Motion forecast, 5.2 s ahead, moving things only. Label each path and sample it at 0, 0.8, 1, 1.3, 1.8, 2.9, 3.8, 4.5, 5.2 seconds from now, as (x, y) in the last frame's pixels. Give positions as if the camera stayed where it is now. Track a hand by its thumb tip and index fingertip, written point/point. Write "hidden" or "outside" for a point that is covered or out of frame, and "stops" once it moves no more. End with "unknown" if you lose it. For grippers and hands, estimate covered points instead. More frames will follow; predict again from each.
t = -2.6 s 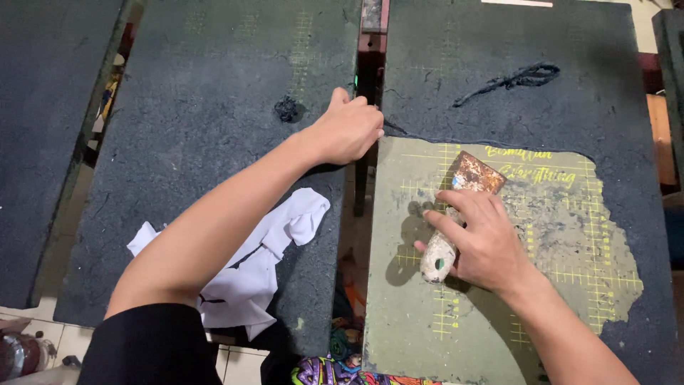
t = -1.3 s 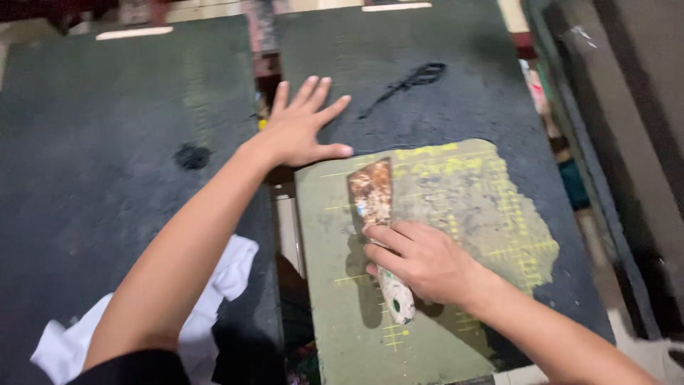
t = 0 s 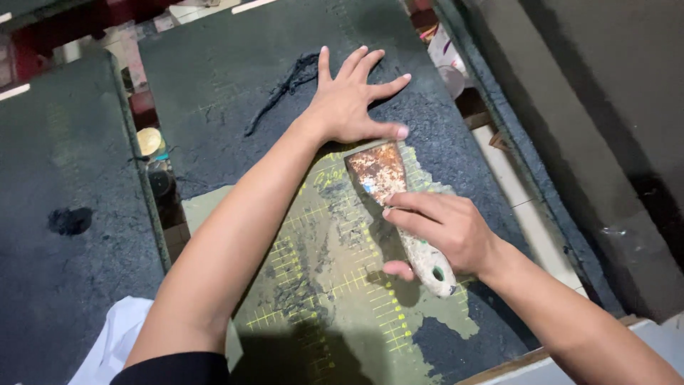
rusty paint scraper with white handle: (404, 218) (409, 207) (417, 206) (416, 201) (415, 191) (421, 201) (418, 200) (404, 196) (403, 204)
left hand: (407, 132)/(409, 78) (407, 125)/(411, 84) (406, 122)/(411, 83) (406, 120)/(412, 83) (403, 114)/(411, 83) (400, 105)/(407, 70) (397, 104)/(403, 70) (388, 116)/(401, 76) (379, 130)/(385, 83)
right hand: (383, 268)/(389, 216) (397, 227)/(395, 196) (404, 220)/(401, 194) (403, 217)/(402, 190) (402, 215)/(402, 186) (413, 212)/(409, 187) (413, 212)/(406, 191) (397, 204)/(389, 183) (399, 212)/(390, 191)

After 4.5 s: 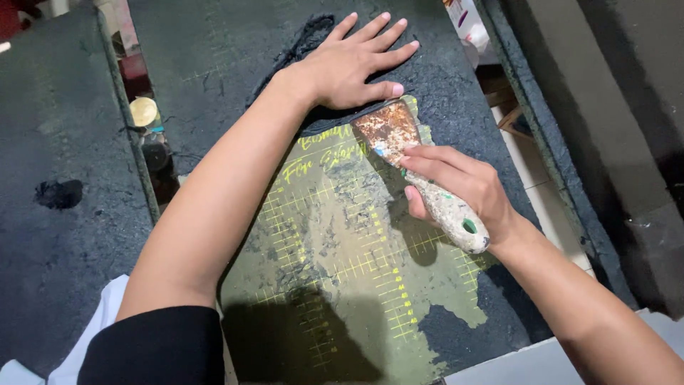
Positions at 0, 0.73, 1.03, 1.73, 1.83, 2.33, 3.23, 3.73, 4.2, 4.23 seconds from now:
rusty paint scraper with white handle: (418, 178) (417, 186) (419, 174) (426, 171) (428, 170) (430, 172) (413, 200) (428, 175) (386, 224) (379, 224)
left hand: (401, 90)/(417, 45) (391, 105)/(399, 52) (388, 99)/(400, 55) (387, 92)/(400, 53) (387, 92)/(401, 53) (386, 91)/(400, 51) (396, 95)/(396, 39) (388, 75)/(393, 49) (357, 125)/(356, 80) (355, 122)/(357, 79)
right hand: (410, 186)/(402, 163) (413, 194)/(403, 171) (409, 185)/(402, 159) (416, 173)/(413, 151) (415, 173)/(414, 149) (417, 173)/(417, 152) (387, 215)/(399, 190) (406, 181)/(412, 161) (366, 239)/(376, 213) (358, 242)/(367, 217)

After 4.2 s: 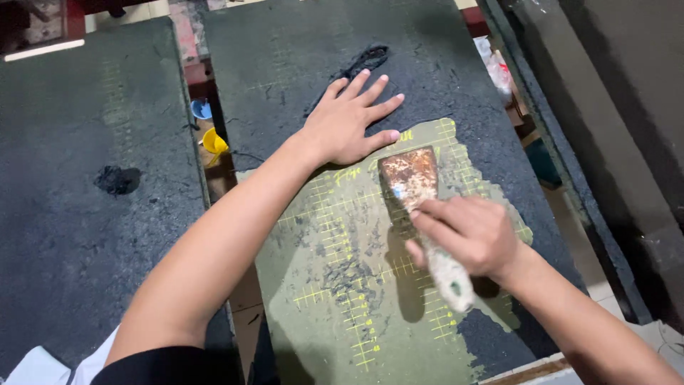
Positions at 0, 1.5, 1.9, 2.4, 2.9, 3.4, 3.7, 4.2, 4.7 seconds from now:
rusty paint scraper with white handle: (426, 227) (437, 197) (440, 194) (422, 218) (414, 220) (408, 222) (399, 213) (436, 201) (428, 201)
left hand: (399, 138)/(398, 103) (400, 132)/(398, 97) (401, 133)/(398, 98) (399, 130)/(398, 100) (399, 131)/(399, 101) (400, 130)/(398, 102) (399, 131)/(398, 102) (397, 107)/(403, 90) (404, 126)/(403, 81)
right hand: (406, 243)/(415, 220) (410, 207)/(409, 171) (412, 196)/(409, 165) (398, 224)/(393, 193) (390, 228)/(393, 194) (387, 229)/(386, 196) (380, 220)/(374, 190) (407, 200)/(412, 175) (406, 186)/(411, 171)

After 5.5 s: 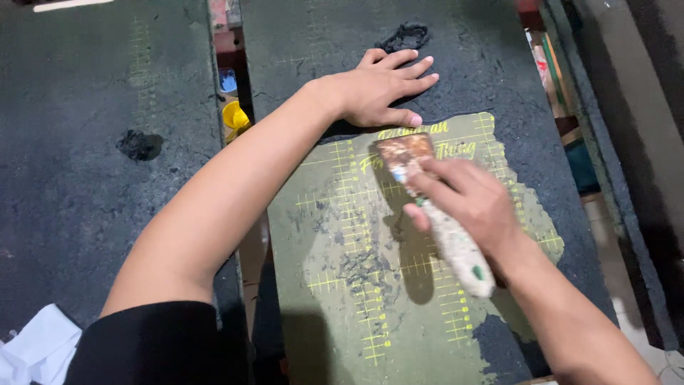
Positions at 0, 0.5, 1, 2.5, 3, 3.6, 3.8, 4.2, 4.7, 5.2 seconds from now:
rusty paint scraper with white handle: (434, 213) (426, 207) (443, 200) (463, 195) (465, 193) (479, 197) (488, 190) (500, 190) (493, 190) (490, 194)
left hand: (418, 123)/(436, 78) (417, 119)/(433, 80) (417, 117)/(432, 79) (437, 122)/(439, 66) (438, 118)/(439, 68) (436, 115)/(438, 68) (435, 114)/(439, 66) (435, 114)/(438, 68) (448, 116)/(445, 65) (445, 110)/(447, 70)
right hand: (403, 209)/(410, 177) (398, 200)/(413, 172) (417, 179)/(427, 163) (438, 184)/(439, 163) (433, 188)/(442, 162) (446, 190)/(453, 166) (456, 178)/(461, 158) (472, 166)/(483, 156) (459, 182)/(466, 160) (457, 192)/(460, 165)

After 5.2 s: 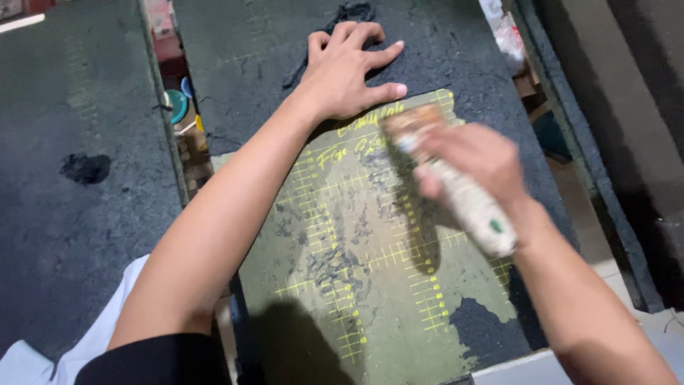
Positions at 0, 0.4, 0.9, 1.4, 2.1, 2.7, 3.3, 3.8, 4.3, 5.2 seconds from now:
rusty paint scraper with white handle: (448, 178) (444, 178) (450, 167) (481, 158) (469, 155) (392, 204) (418, 177) (407, 181) (415, 200) (444, 170)
left hand: (402, 93)/(401, 52) (402, 92)/(402, 51) (402, 92)/(403, 53) (401, 89)/(400, 49) (391, 74)/(389, 56) (376, 108)/(379, 58) (374, 100)/(381, 63) (373, 98)/(380, 62) (390, 98)/(378, 44) (386, 92)/(385, 48)
right hand: (413, 179)/(417, 150) (417, 170)/(418, 146) (416, 166)/(423, 141) (440, 152)/(451, 133) (438, 134)/(458, 128) (366, 207)/(363, 173) (383, 175)/(390, 148) (377, 172)/(384, 149) (384, 191)/(392, 165) (406, 153)/(417, 140)

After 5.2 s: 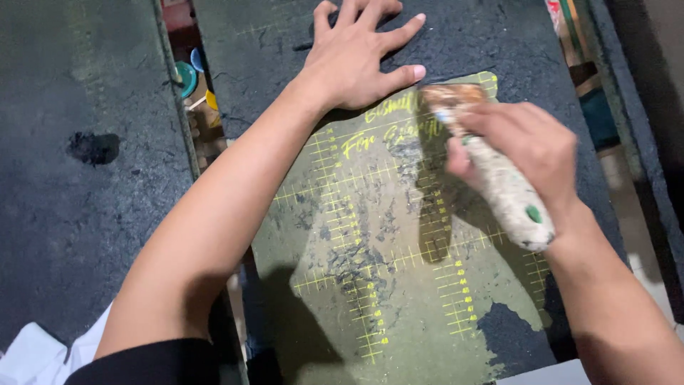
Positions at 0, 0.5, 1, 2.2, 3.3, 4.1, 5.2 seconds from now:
rusty paint scraper with white handle: (486, 163) (454, 170) (500, 157) (459, 170) (511, 156) (516, 151) (520, 147)
left hand: (421, 69)/(423, 17) (420, 67)/(424, 17) (420, 66)/(423, 18) (458, 70)/(474, 20) (457, 58)/(474, 18) (488, 74)/(487, 16) (476, 61)/(493, 25)
right hand: (444, 141)/(457, 126) (420, 158)/(436, 130) (456, 133)/(475, 124) (429, 171)/(431, 137) (468, 141)/(481, 128) (472, 146)/(489, 117) (475, 150)/(480, 130)

